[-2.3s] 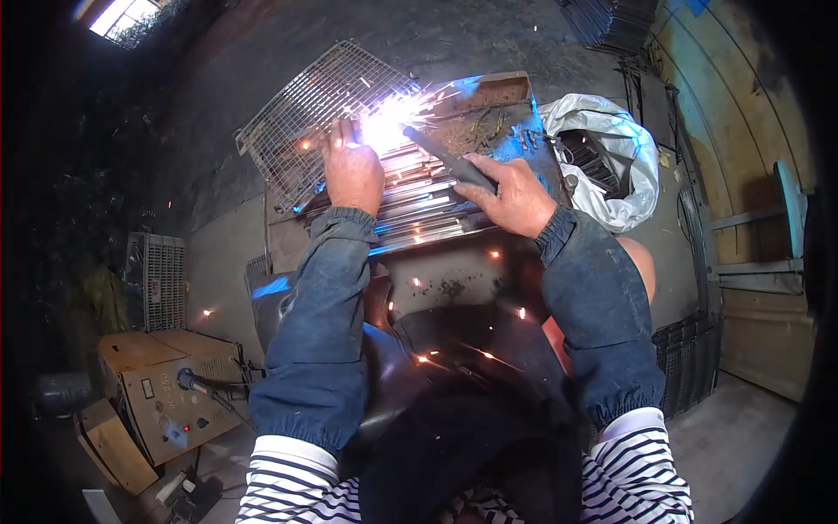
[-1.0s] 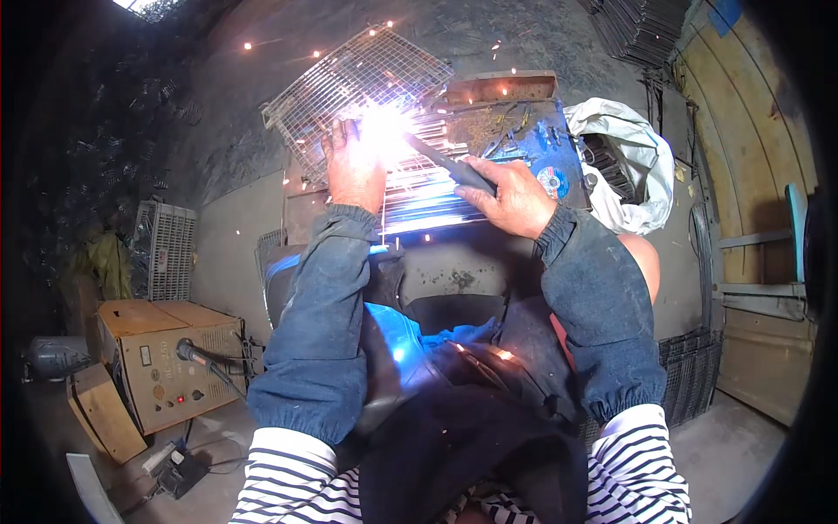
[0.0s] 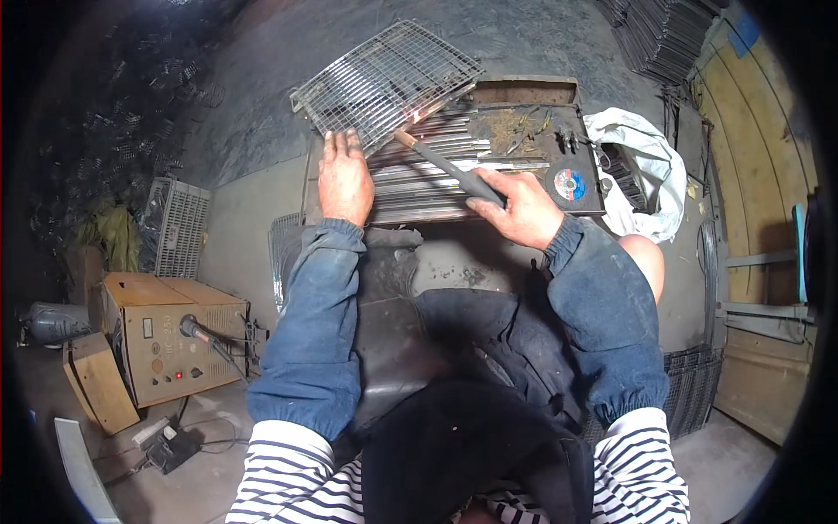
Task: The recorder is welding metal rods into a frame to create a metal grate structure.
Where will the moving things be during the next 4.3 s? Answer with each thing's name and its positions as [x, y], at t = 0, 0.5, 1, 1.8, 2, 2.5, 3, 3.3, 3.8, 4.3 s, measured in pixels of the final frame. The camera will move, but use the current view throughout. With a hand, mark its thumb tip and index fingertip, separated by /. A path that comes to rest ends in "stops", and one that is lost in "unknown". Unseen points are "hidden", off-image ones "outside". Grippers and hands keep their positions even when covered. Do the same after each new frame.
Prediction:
welding torch: [456, 173] [451, 184] [457, 167] [477, 159] [475, 156] [503, 135] [506, 141] [510, 131] [544, 129] [522, 125]
wire mesh grate: [385, 86] [385, 87] [384, 85] [386, 86] [385, 85] [384, 86] [384, 87] [381, 88] [406, 72] [407, 73]
metal welding jig frame: [382, 96] [382, 96] [382, 94] [384, 95] [385, 93] [384, 94] [384, 95] [381, 96] [409, 79] [412, 80]
left hand: [352, 159]/[346, 131] [362, 167]/[358, 143] [351, 162]/[346, 131] [357, 159]/[349, 132] [353, 162]/[347, 133] [349, 164]/[345, 132] [352, 161]/[346, 133] [366, 165]/[359, 138] [442, 106]/[432, 84] [438, 111]/[434, 81]
right hand: [475, 205]/[475, 174] [456, 209]/[456, 182] [472, 197]/[474, 170] [484, 184]/[486, 165] [486, 185]/[490, 159] [511, 164]/[522, 143] [509, 164]/[516, 142] [516, 160]/[523, 138] [553, 165]/[561, 143] [528, 150]/[538, 133]

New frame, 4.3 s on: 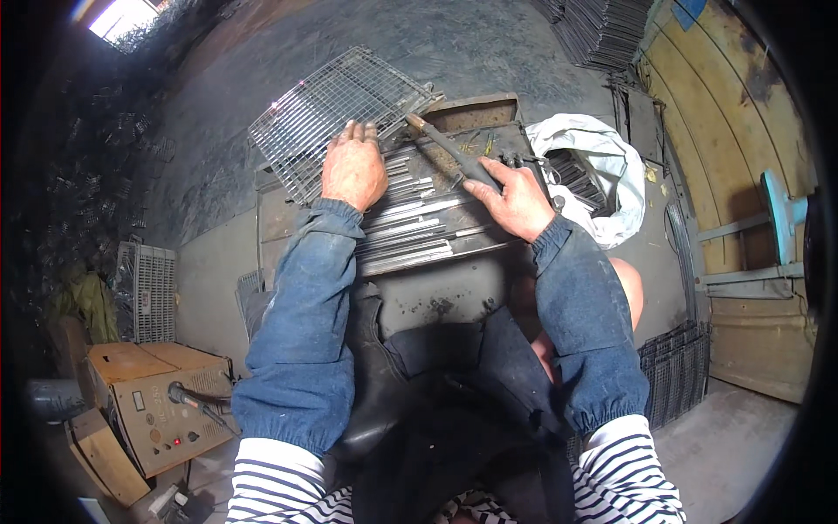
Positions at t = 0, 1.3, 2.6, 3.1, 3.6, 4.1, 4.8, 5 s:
welding torch: [462, 159] [435, 179] [413, 204] [405, 199] [411, 201] [459, 173] [458, 157] [463, 160]
wire mesh grate: [340, 121] [338, 121] [340, 115] [340, 115] [339, 116] [336, 121] [324, 126] [323, 124]
metal welding jig frame: [346, 127] [341, 129] [345, 123] [345, 123] [344, 124] [338, 129] [327, 134] [326, 132]
left hand: [376, 155]/[368, 124] [346, 171]/[344, 140] [330, 193]/[320, 166] [327, 189]/[319, 160] [335, 194]/[325, 166] [389, 186]/[358, 151] [371, 184]/[356, 140] [363, 182]/[356, 145]
right hand: [471, 185]/[481, 163] [445, 209]/[453, 181] [416, 232]/[413, 205] [419, 230]/[418, 200] [418, 233]/[418, 202] [460, 204]/[463, 176] [475, 185]/[486, 164] [473, 184]/[478, 164]

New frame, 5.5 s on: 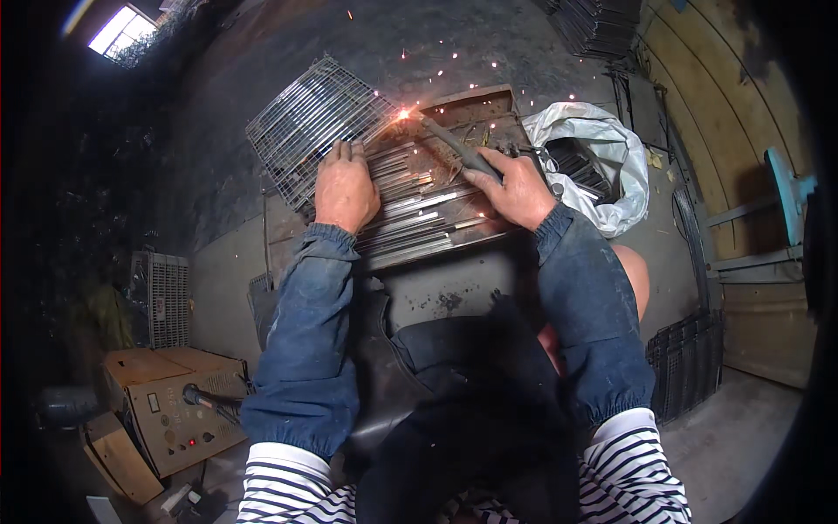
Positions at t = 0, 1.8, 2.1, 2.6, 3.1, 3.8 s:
welding torch: [465, 153] [587, 84] [547, 117] [483, 173] stops
wire mesh grate: [321, 128] [510, 186] [522, 190] [666, 148] [687, 373] hidden
metal welding jig frame: [325, 136] [319, 151] [319, 151] [319, 151] [301, 178] [326, 138]
left hand: [364, 177]/[354, 142] [399, 297]/[427, 297] [430, 298]/[467, 287] [461, 260]/[495, 264] [296, 186]/[292, 189] [272, 185]/[270, 182]
right hand: [471, 175]/[478, 156] [494, 117]/[530, 20] [446, 264]/[485, 146] [649, 220]/[697, 159] [714, 385]/[726, 375] [426, 224]/[406, 212]

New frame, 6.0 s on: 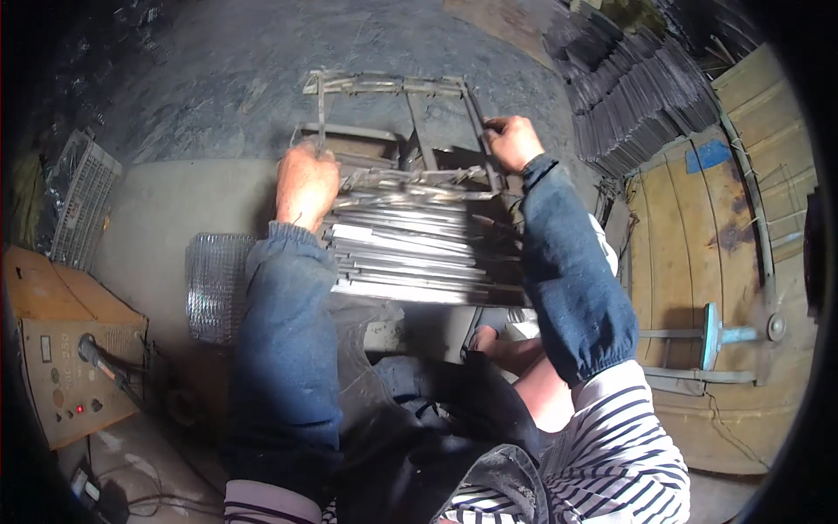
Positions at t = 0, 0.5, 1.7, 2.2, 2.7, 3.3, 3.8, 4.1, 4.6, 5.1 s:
flat metal rod: hidden hidden [427, 255] [426, 190] [440, 118] [443, 134] stops
flat metal rod: hidden hidden hidden hidden hidden hidden hidden hidden [413, 212] [418, 161]
left hand: [329, 152]/[326, 155] [330, 153]/[325, 152] [328, 154]/[320, 152] [327, 155]/[321, 156] [329, 159]/[321, 162] [322, 161]/[320, 156] [326, 159]/[323, 154] [326, 159]/[323, 154] [326, 155]/[321, 150] [321, 166]/[316, 166]
right hand: [488, 132]/[486, 123] [435, 267]/[429, 246] [465, 260]/[471, 249] [481, 226]/[467, 206] [445, 139]/[445, 128] [453, 240]/[437, 216] [457, 237]/[443, 217] [455, 236]/[443, 211] [471, 252]/[455, 230] [462, 222]/[460, 193]

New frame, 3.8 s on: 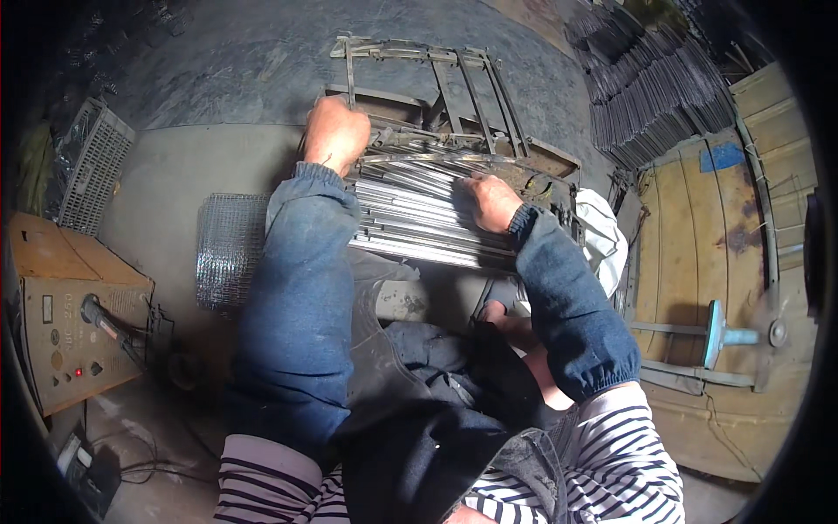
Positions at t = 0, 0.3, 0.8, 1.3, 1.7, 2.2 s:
flat metal rod: hidden hidden [436, 176] [447, 123] [436, 82] [430, 95]
right hand: [476, 206]/[464, 186] [475, 206]/[464, 180] [490, 221]/[476, 198] [486, 186]/[485, 158] [443, 117]/[445, 110] [438, 173]/[441, 167]

